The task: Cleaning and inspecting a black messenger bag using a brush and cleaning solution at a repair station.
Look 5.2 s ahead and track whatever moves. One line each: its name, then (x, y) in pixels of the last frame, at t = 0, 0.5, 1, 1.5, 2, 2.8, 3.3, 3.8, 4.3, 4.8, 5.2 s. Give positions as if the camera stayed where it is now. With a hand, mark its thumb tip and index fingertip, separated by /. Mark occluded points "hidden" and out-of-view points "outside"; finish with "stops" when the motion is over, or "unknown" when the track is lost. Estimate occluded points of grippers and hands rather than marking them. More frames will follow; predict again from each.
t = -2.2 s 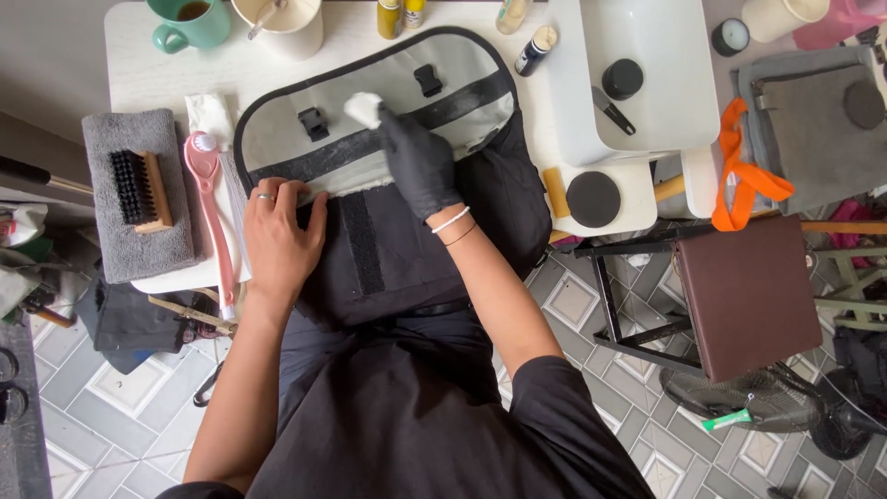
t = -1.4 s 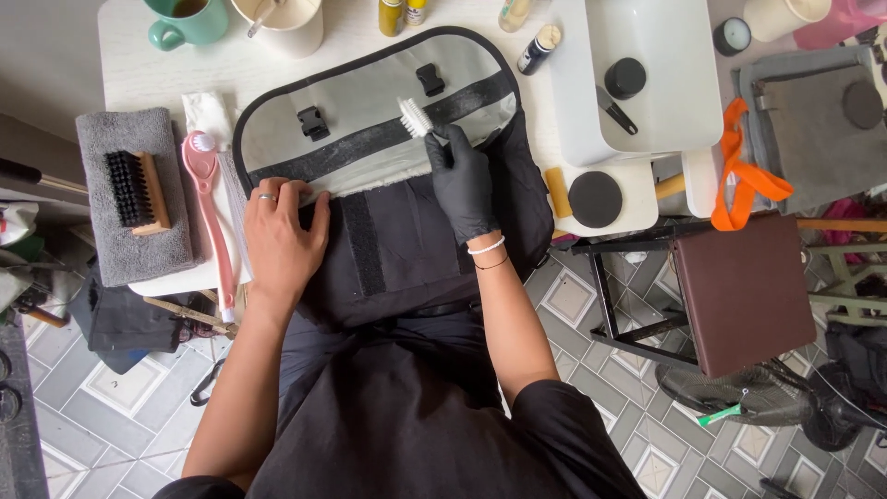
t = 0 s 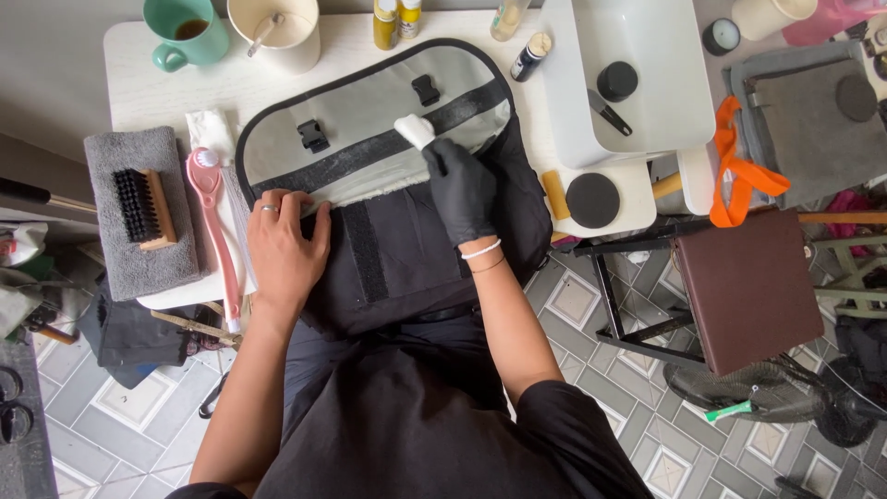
white brush with dark handle: (420, 137) (447, 120) (420, 140) (410, 140) (363, 148) (375, 141) (374, 141) (369, 144) (356, 152) (380, 140) (371, 145)
left hand: (324, 203)/(308, 208) (325, 201)/(309, 205) (313, 180)/(300, 183) (312, 188)/(304, 184) stops
right hand: (425, 151)/(430, 153) (451, 139)/(458, 138) (426, 158)/(434, 155) (415, 157)/(422, 149) (373, 163)/(372, 142) (382, 157)/(385, 132) (382, 159)/(385, 133) (378, 160)/(379, 140) (364, 171)/(367, 156) (386, 153)/(388, 137) (379, 161)/(379, 151)

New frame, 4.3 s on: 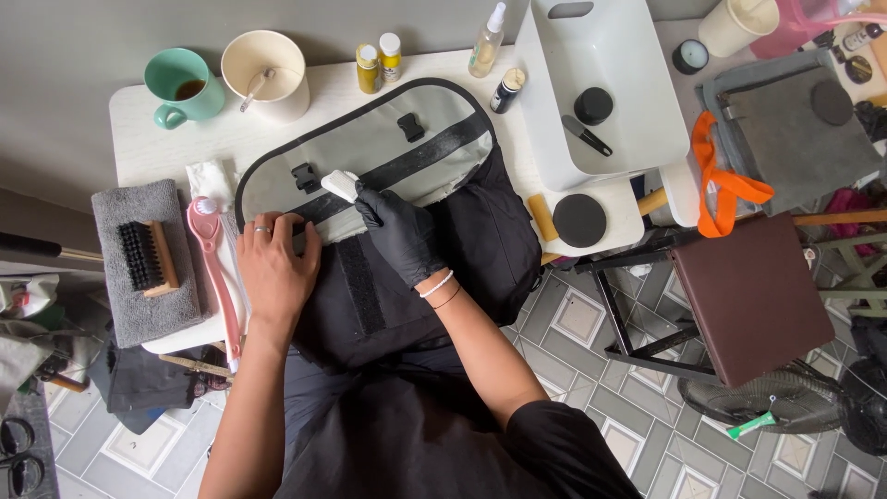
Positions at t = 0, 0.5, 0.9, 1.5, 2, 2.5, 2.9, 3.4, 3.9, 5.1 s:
white brush with dark handle: (348, 190) (370, 177) (361, 182) (415, 161) (455, 145) (439, 154) (463, 139) (443, 151) (461, 144) (452, 142)
right hand: (356, 207)/(358, 193) (377, 189)/(377, 173) (370, 196)/(369, 187) (422, 174)/(422, 166) (461, 159)/(464, 141) (443, 167)/(447, 152) (469, 155)/(474, 139) (450, 162)/(453, 149) (465, 157)/(469, 144) (457, 152)/(461, 141)

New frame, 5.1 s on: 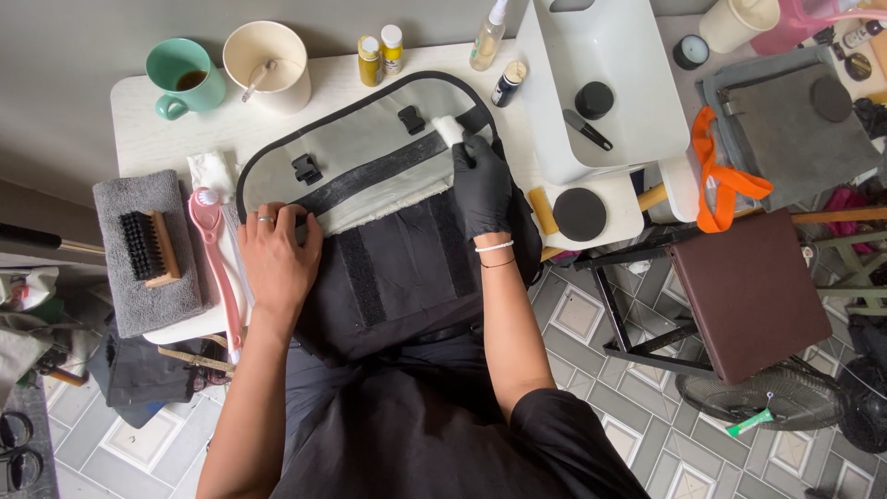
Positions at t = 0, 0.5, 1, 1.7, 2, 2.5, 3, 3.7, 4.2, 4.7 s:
black messenger bag: (389, 220) (389, 220) (389, 220) (389, 220) (389, 220) (389, 220) (389, 220) (389, 228) (392, 239) (403, 265)
white brush with dark handle: (452, 136) (409, 158) (356, 194) (375, 177) (360, 192) (370, 190) (431, 148) (461, 177) (508, 184) (729, 302)
left hand: (307, 217)/(299, 218) (309, 217)/(299, 217) (306, 216)/(298, 217) (305, 218)/(297, 218) (307, 217)/(298, 219) (309, 218)/(300, 219) (308, 218)/(298, 220) (309, 166)/(267, 170) (347, 194)/(256, 153) (327, 359)/(336, 338)
right hand: (457, 145)/(461, 134) (412, 170)/(413, 159) (361, 203)/(362, 189) (383, 192)/(383, 177) (367, 206)/(369, 193) (376, 199)/(377, 191) (436, 164)/(440, 148) (475, 204)/(470, 199) (498, 207)/(488, 235) (627, 261)/(591, 275)

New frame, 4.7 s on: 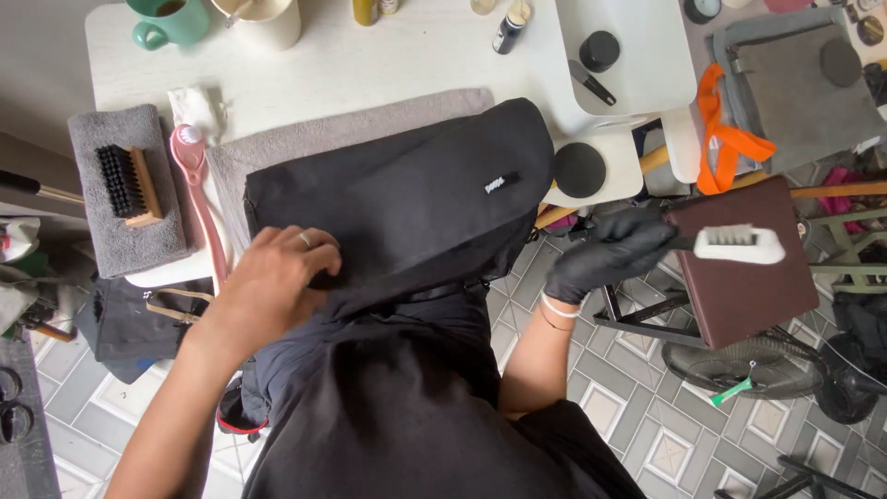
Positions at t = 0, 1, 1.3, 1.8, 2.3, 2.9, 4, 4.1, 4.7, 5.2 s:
black messenger bag: (395, 208) (403, 226) (379, 176) (359, 156) (351, 155) stops
white brush with dark handle: (725, 245) (588, 189) (706, 146) (469, 79) (563, 46) hidden hidden hidden hidden hidden
pink long-handled brush: (202, 205) (202, 205) (202, 205) (202, 205) (202, 205) (202, 205) (158, 197) (130, 185) (618, 6) hidden
left hand: (316, 303)/(325, 281) (293, 219)/(274, 217) (197, 126)/(175, 120) (265, 95)/(221, 57) (366, 192)/(354, 161) (392, 197)/(374, 146) (175, 237)/(185, 262) (161, 230)/(170, 240) (356, 210)/(361, 202) (339, 227)/(337, 212)
right hand: (624, 205)/(587, 221) (509, 220)/(545, 209) (566, 183)/(617, 194) (451, 129)/(486, 117) (556, 81)/(565, 57) (485, 76)/(508, 32) (395, 159)/(411, 118) (395, 169)/(405, 135) (622, 55)/(628, 31) (606, 58)/(594, 41)

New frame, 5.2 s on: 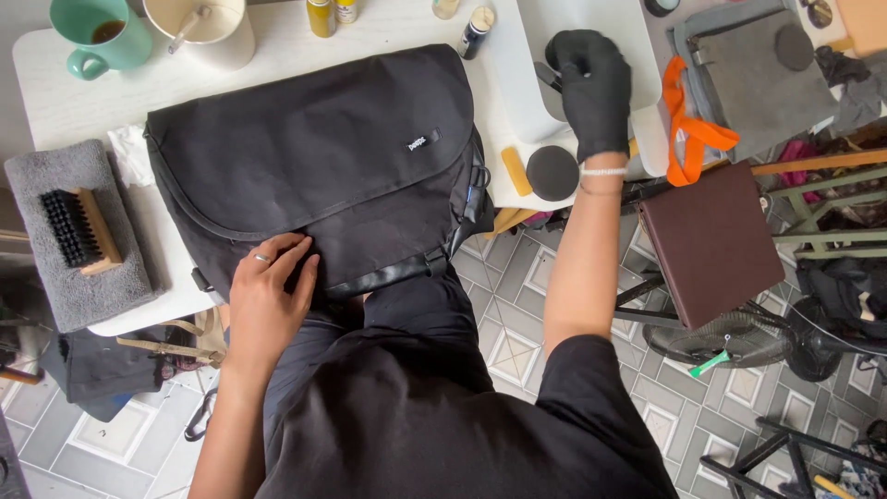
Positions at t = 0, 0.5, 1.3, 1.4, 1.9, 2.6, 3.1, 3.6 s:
large round black sponge pad: (552, 173) (556, 174) (559, 87) stops
small yellow cleaning block: (516, 171) (516, 171) (516, 171) (512, 172) (599, 68) (570, 105) stops
left hand: (312, 256)/(309, 239) (311, 251)/(310, 244) (313, 253)/(309, 247) (314, 251)/(309, 247) (310, 254)/(307, 243) (201, 188)/(157, 181) (197, 170)/(146, 158) (114, 193)/outside
right hand: (572, 62)/(559, 45) (554, 180)/(585, 180) (539, 167)/(559, 155) (494, 187)/(522, 162) (601, 80)/(614, 61) (462, 116)/(482, 105) (446, 115)/(482, 79) (445, 132)/(471, 88)

